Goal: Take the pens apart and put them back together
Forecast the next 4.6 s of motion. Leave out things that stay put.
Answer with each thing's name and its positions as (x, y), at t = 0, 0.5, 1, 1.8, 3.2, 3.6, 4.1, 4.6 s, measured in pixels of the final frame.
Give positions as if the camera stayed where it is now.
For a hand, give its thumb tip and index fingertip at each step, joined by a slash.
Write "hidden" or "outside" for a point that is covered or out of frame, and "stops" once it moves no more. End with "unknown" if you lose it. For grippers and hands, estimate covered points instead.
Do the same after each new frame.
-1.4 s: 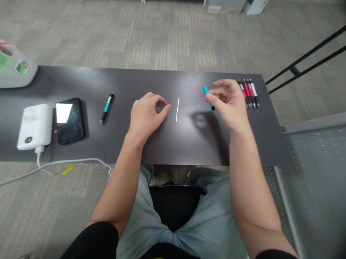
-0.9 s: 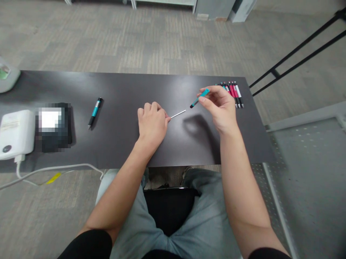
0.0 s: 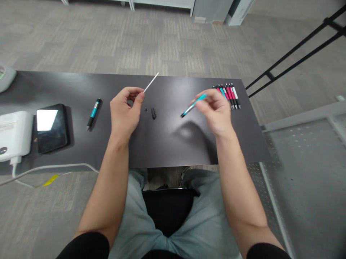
teal pen barrel: (194, 105) (177, 111) (188, 105) (181, 114) (174, 115) stops
white ink refill: (150, 83) (164, 94) (161, 97) (165, 111) (162, 106) (161, 105) (162, 103) (167, 100)
left hand: (142, 96)/(144, 96) (158, 108)/(164, 112) (158, 111)/(155, 97) (163, 110)/(163, 111) (164, 102)/(155, 101) (164, 98)/(154, 97) (169, 103)/(160, 101) (157, 112)/(154, 108)
right hand: (199, 103)/(199, 100) (171, 108)/(177, 104) (179, 108)/(179, 103) (172, 117)/(169, 112) (166, 117)/(162, 115) (164, 117)/(161, 116) (165, 116)/(163, 116) (167, 114)/(167, 111)

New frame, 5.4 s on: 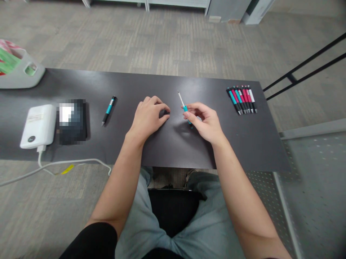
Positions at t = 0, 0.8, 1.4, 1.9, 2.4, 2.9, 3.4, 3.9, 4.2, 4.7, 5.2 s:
teal pen barrel: (188, 115) (188, 116) (188, 117) (188, 117) (188, 116) (190, 114) (199, 111) (198, 113) (196, 114) (191, 115) (193, 113)
white ink refill: (182, 100) (176, 106) (175, 107) (176, 109) (178, 106) (181, 104) (185, 103) (182, 106) (183, 109) hidden hidden
black pen grip section: (167, 113) (167, 113) (167, 113) (167, 113) (168, 104) (168, 97) (167, 99) (167, 100) (170, 103) (175, 105) (176, 107)
small pen spring: hidden (167, 97) (167, 99) (172, 104) (175, 102) (177, 99) (179, 100) (177, 104) hidden hidden hidden
left hand: (169, 116)/(169, 114) (169, 95)/(161, 95) (170, 95)/(161, 94) (178, 103)/(169, 102) (167, 111)/(165, 108) (170, 102)/(167, 96) (172, 103)/(165, 94) (174, 104)/(163, 96) (178, 108)/(167, 98) (185, 109)/(170, 103) (184, 113)/(167, 108)
right hand: (180, 115)/(181, 110) (178, 117)/(178, 115) (178, 117)/(177, 116) (178, 118)/(176, 117) (179, 116)/(178, 114) (181, 115)/(181, 113) (189, 110)/(187, 109) (188, 113)/(185, 112) (186, 114)/(184, 112) (182, 115)/(183, 112) (182, 115)/(184, 112)

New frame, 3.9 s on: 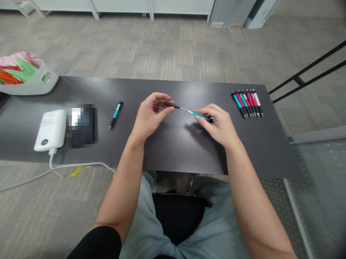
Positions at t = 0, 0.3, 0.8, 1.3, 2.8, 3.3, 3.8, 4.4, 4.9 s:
teal pen barrel: (203, 117) (201, 118) (196, 119) (198, 118) (195, 118) stops
black pen grip section: (172, 106) (176, 109) (181, 110) (181, 112) (179, 111) (181, 113) (182, 114) (180, 112) (179, 112)
left hand: (179, 109)/(168, 101) (183, 112)/(172, 103) (190, 113)/(175, 107) (189, 118)/(172, 112) (188, 116)/(172, 109) (186, 106)/(175, 116) (185, 110)/(178, 117) (162, 114)/(159, 108) (177, 108)/(167, 107)
right hand: (193, 118)/(190, 116) (191, 118)/(189, 116) (187, 119)/(187, 116) (187, 120)/(189, 116) (185, 120)/(188, 117) (186, 117)/(188, 119) (185, 117)/(187, 122) (185, 117)/(188, 120) (185, 117)/(188, 119)

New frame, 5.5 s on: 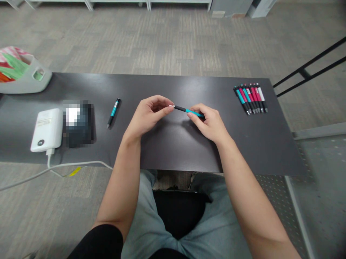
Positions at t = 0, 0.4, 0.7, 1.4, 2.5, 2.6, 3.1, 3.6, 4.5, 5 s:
teal pen barrel: (195, 114) (195, 114) (195, 113) (194, 114) (192, 114) (193, 115) (194, 114) (195, 114) (214, 97) (225, 89)
black pen grip section: (180, 109) (180, 109) (180, 108) (180, 109) (178, 109) (178, 110) (180, 110) (181, 110) (198, 116) (222, 112)
left hand: (182, 111)/(170, 108) (181, 108)/(171, 105) (181, 103)/(170, 106) (181, 104)/(171, 111) (179, 102)/(169, 113) (180, 101)/(169, 114) (181, 101)/(169, 114) (182, 103)/(173, 113) (195, 124)/(189, 127) (197, 119)/(192, 118)
right hand: (186, 114)/(188, 115) (185, 115)/(188, 113) (186, 114)/(189, 113) (187, 111)/(188, 117) (182, 116)/(185, 116) (182, 116)/(186, 115) (183, 116)/(186, 116) (184, 114)/(186, 120) (202, 100)/(215, 82) (215, 100)/(216, 99)

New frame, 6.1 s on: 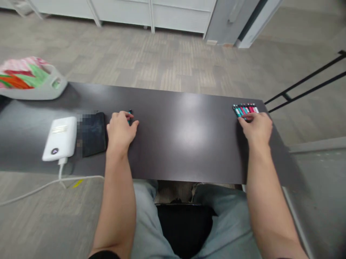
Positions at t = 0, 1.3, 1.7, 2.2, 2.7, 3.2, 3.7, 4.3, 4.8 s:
teal pen barrel: (130, 116) (221, 131) (219, 128) (214, 126) (214, 129) (210, 127) (211, 130) (207, 131) (208, 128)
left hand: (135, 122)/(132, 119) (200, 109)/(202, 108) (196, 107)/(195, 115) (192, 105)/(190, 108) (194, 108)/(189, 111) (198, 109)/(190, 113) (173, 113)/(169, 113) (187, 124)/(179, 115) (201, 117)/(193, 119)
right hand: (243, 121)/(241, 119) (208, 126)/(196, 135) (201, 126)/(195, 130) (201, 123)/(193, 124) (195, 124)/(196, 125) (196, 123)/(193, 130) (194, 126)/(197, 125) (193, 127)/(194, 127) (194, 126)/(189, 130)

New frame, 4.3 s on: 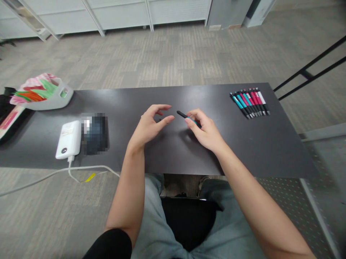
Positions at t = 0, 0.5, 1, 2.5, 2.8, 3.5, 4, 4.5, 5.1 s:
teal pen barrel: (192, 122) (188, 119) (190, 115) (190, 119) (191, 119) (191, 121) (195, 118) (195, 120) (195, 122)
black pen grip section: (182, 114) (182, 114) (184, 112) (179, 109) (179, 109) (175, 108) (166, 113) hidden hidden
left hand: (176, 117)/(170, 109) (185, 108)/(181, 111) (188, 105)/(184, 109) (186, 103)/(180, 110) (187, 105)/(181, 109) (181, 97)/(174, 108) (173, 106)/(163, 107) (171, 119)/(166, 120) (188, 117)/(183, 118)
right hand: (183, 120)/(186, 120) (181, 118)/(181, 124) (180, 117)/(184, 124) (178, 117)/(184, 119) (177, 116)/(183, 119) (179, 120)/(186, 117) (185, 117)/(188, 118) (184, 119)/(189, 119) (182, 121)/(187, 123)

